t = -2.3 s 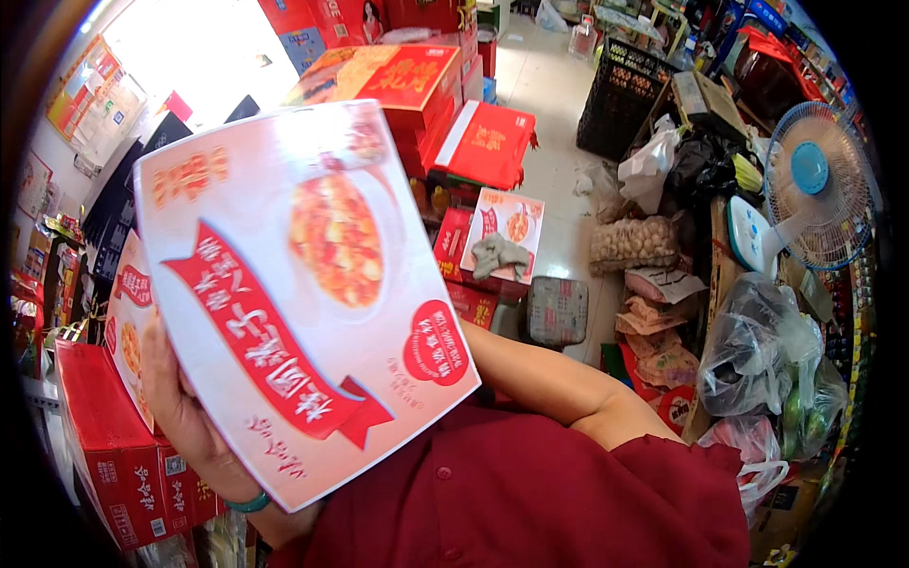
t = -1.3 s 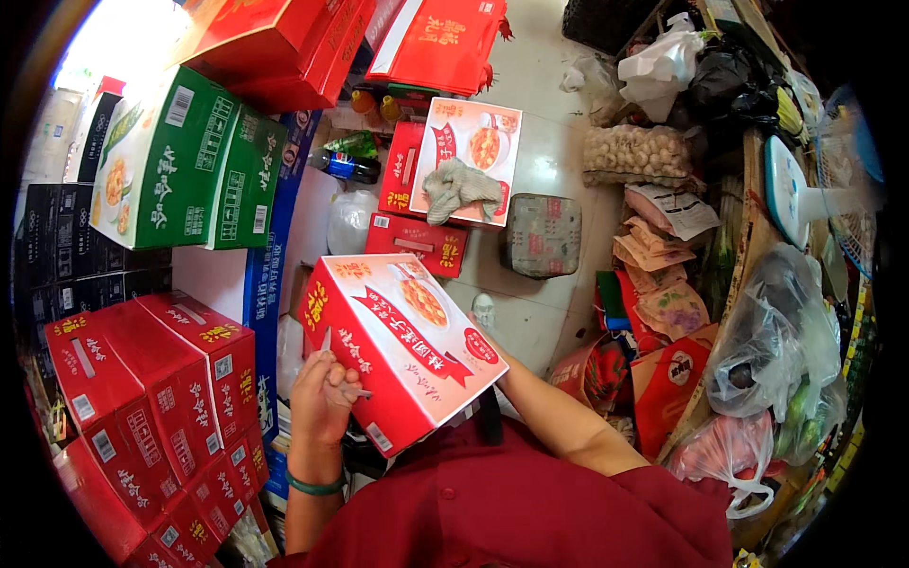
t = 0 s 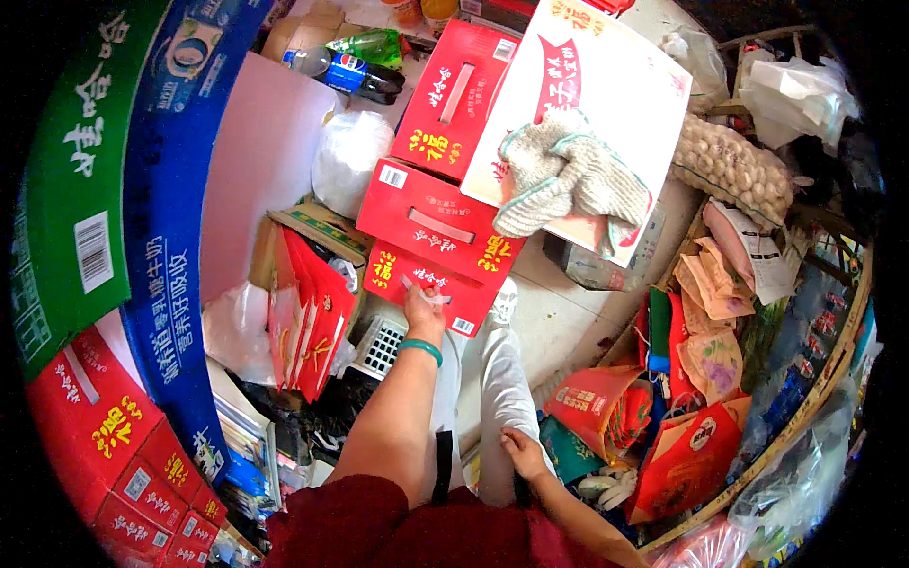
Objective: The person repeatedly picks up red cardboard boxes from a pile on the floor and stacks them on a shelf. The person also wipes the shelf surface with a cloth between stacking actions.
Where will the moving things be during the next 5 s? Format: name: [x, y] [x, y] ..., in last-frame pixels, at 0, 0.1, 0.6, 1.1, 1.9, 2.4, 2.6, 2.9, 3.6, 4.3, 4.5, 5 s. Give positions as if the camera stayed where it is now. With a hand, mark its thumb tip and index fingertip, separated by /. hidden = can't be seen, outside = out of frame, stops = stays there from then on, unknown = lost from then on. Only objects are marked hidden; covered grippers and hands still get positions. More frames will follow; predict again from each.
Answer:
red and peach porridge carton: [430, 288] [427, 286] [428, 283] [426, 278] [405, 288] stops
left hand: [416, 284]/[417, 288] [415, 278]/[418, 282] [425, 265]/[429, 261] [429, 276]/[431, 272] [243, 468]/[240, 454] unknown
right hand: [503, 439]/[503, 431] [504, 441]/[503, 433] [506, 444]/[505, 438] [503, 437]/[503, 431] [424, 397]/[420, 371] unknown

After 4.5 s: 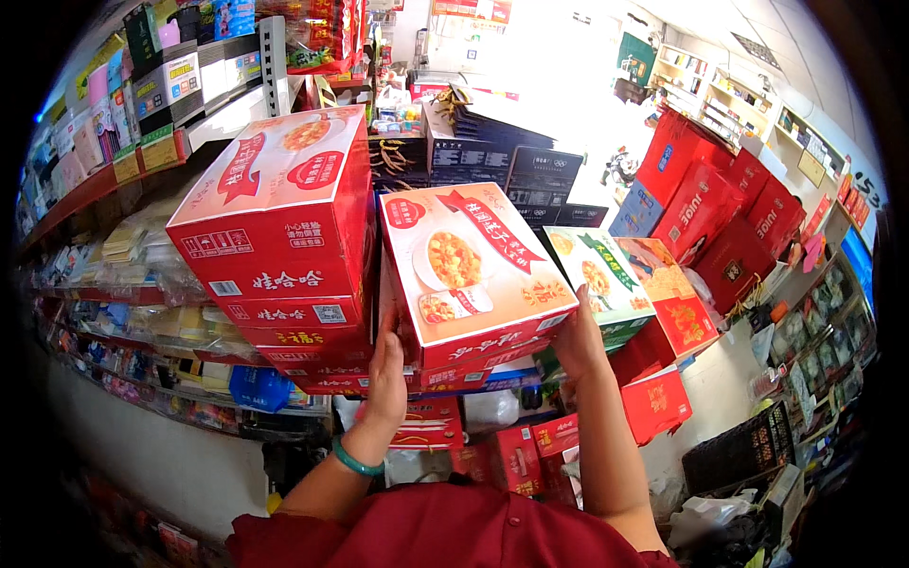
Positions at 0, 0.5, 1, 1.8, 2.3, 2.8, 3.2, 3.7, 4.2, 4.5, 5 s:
red and peach porridge carton: [476, 274] [474, 274] [469, 274] [466, 278] [470, 297] [515, 343] [608, 414] [572, 490] [501, 504] [495, 482] [492, 471]
left hand: [392, 334]/[397, 304] [392, 303]/[398, 279] [391, 306]/[394, 286] [385, 314]/[388, 292] [366, 325]/[391, 311] [390, 368]/[435, 354] [479, 423]/[512, 413] [513, 486]/[538, 497] [454, 501]/[462, 511] [452, 475]/[462, 493] [458, 468]/[461, 480]
right hand: [582, 285]/[544, 285] [584, 280]/[544, 284] [523, 256]/[514, 257] [511, 257]/[506, 261] [540, 277]/[530, 283] [612, 328]/[600, 332] [692, 410]/[683, 410] [614, 490]/[609, 498] [504, 509]/[498, 514] [484, 488]/[482, 492] [475, 476]/[475, 478]

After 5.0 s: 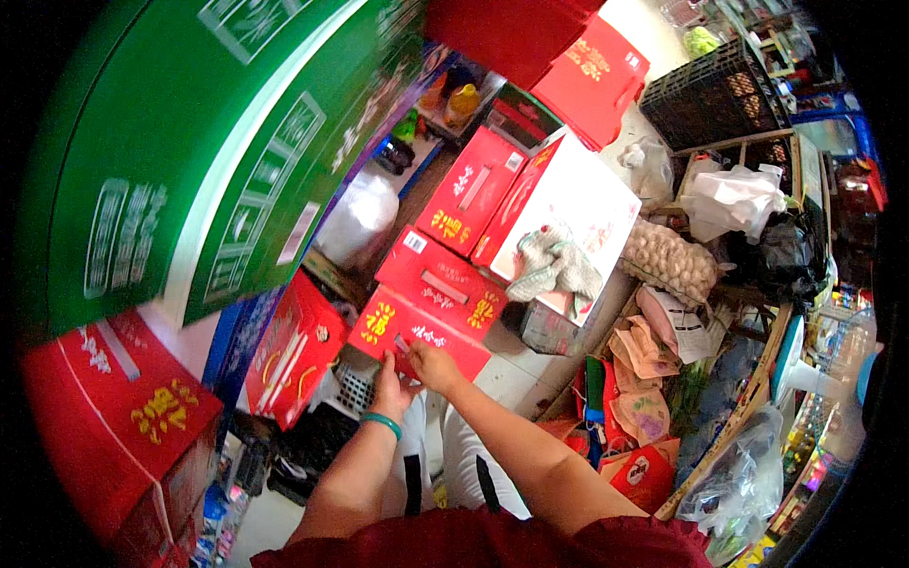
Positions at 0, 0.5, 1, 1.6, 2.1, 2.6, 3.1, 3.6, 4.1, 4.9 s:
red and peach porridge carton: [68, 429] [68, 429] [68, 429] [68, 429] [68, 429] [55, 424] [58, 401] [67, 360] [73, 326] [102, 329]
left hand: [384, 351]/[404, 350] [386, 345]/[394, 343] [399, 352]/[398, 351] [342, 420]/[343, 397] unknown
right hand: [408, 355]/[411, 353] [411, 354]/[411, 346] [485, 420]/[483, 400] [536, 404]/[535, 378] [533, 374]/[530, 349] [344, 465]/[318, 414] unknown

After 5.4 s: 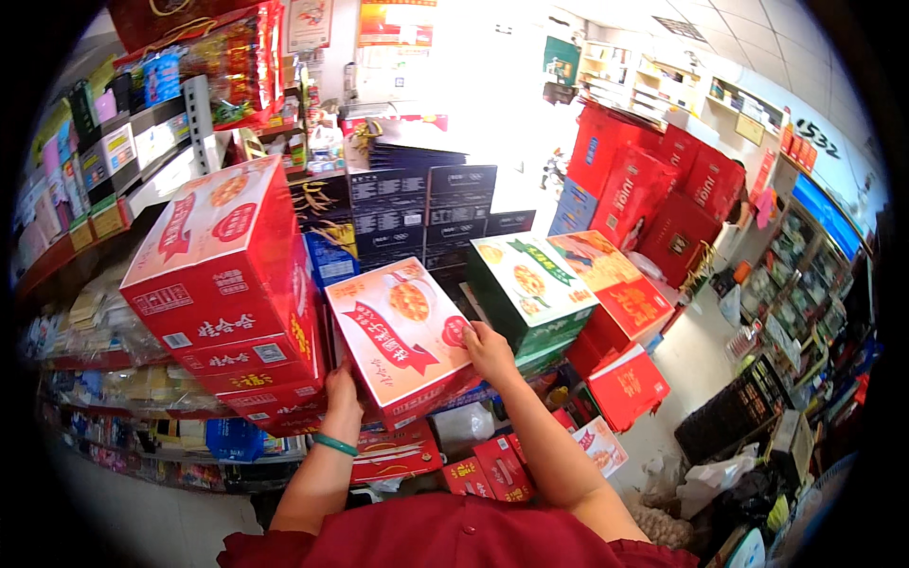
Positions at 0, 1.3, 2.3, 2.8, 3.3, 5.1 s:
red and peach porridge carton: [403, 337] [473, 369] [571, 466] [543, 462] [548, 447] [518, 430]
left hand: [346, 355]/[359, 356] [378, 347]/[392, 354] [519, 459]/[515, 465] [512, 447]/[509, 452] [508, 445]/[505, 449] [396, 428]/[392, 424]
right hand: [468, 330]/[472, 328] [520, 386]/[503, 395] [523, 503]/[506, 500] [512, 513]/[503, 511] [517, 503]/[509, 506] [521, 477]/[521, 475]

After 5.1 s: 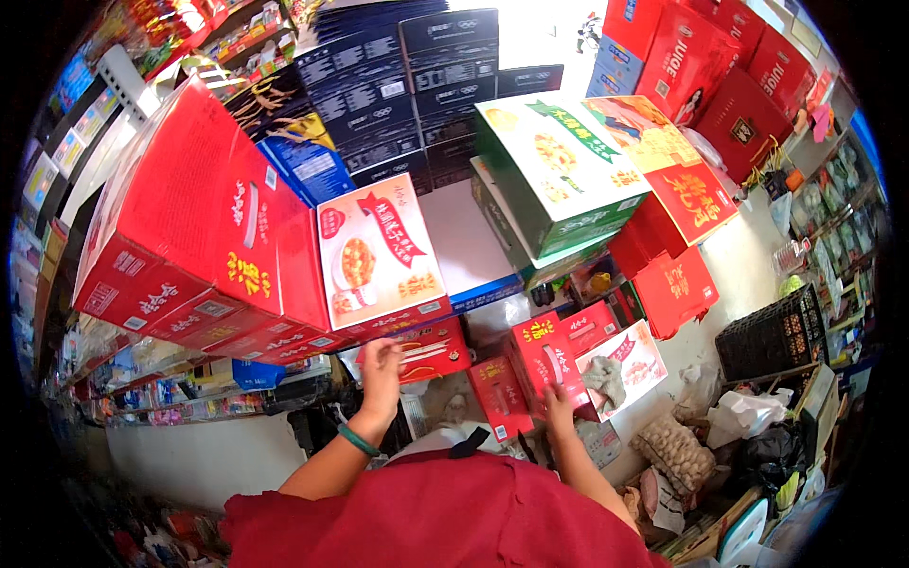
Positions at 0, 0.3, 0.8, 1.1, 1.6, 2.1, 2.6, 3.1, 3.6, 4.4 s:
red and peach porridge carton: [381, 258] [381, 258] [381, 260] [381, 260] [388, 257] [404, 280] [408, 279] [408, 283] [403, 300] [405, 321]
left hand: [397, 347]/[394, 342] [352, 350]/[339, 340] [360, 351]/[341, 335] [358, 353]/[343, 336] [377, 340]/[359, 319] [358, 355]/[365, 347] [361, 346]/[373, 338] [367, 342]/[383, 334] [350, 346]/[368, 340] [348, 336]/[367, 330]
right hand: [547, 391]/[549, 385] [467, 318]/[474, 305] [442, 288]/[445, 280] [444, 288]/[451, 277] [465, 274]/[464, 268] [495, 302]/[489, 302] [473, 262]/[465, 269] [461, 252]/[461, 259] [465, 281]/[462, 294] [471, 306]/[462, 319]

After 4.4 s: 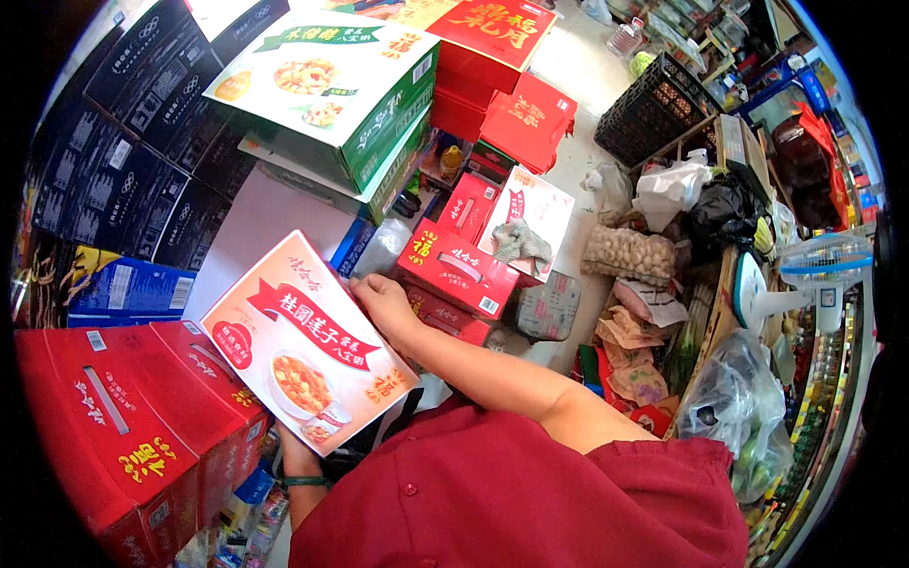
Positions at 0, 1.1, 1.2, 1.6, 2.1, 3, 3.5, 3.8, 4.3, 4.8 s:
red and peach porridge carton: [308, 344] [438, 384] [436, 384] [429, 356] [435, 324] stops
grey knitted cloth: [521, 244] [521, 244] [521, 244] [521, 244] [521, 244] [521, 244] [521, 244] [521, 242] [516, 244] [296, 339]
left hand: [279, 399]/[288, 376] [417, 407]/[429, 392] [420, 403]/[433, 391] [414, 370]/[429, 362] [412, 333]/[423, 324] [413, 342]/[424, 345] [345, 375]/[342, 367] [300, 366]/[271, 355] [333, 364]/[301, 356] [277, 337]/[272, 323]
right hand: [352, 280]/[354, 299] [429, 388]/[432, 390] [430, 390]/[433, 391] [427, 365]/[430, 366] [434, 330]/[436, 332] [460, 338]/[459, 325] [480, 330]/[478, 321] [519, 267]/[520, 256] [536, 244]/[535, 234] [384, 365]/[356, 339]

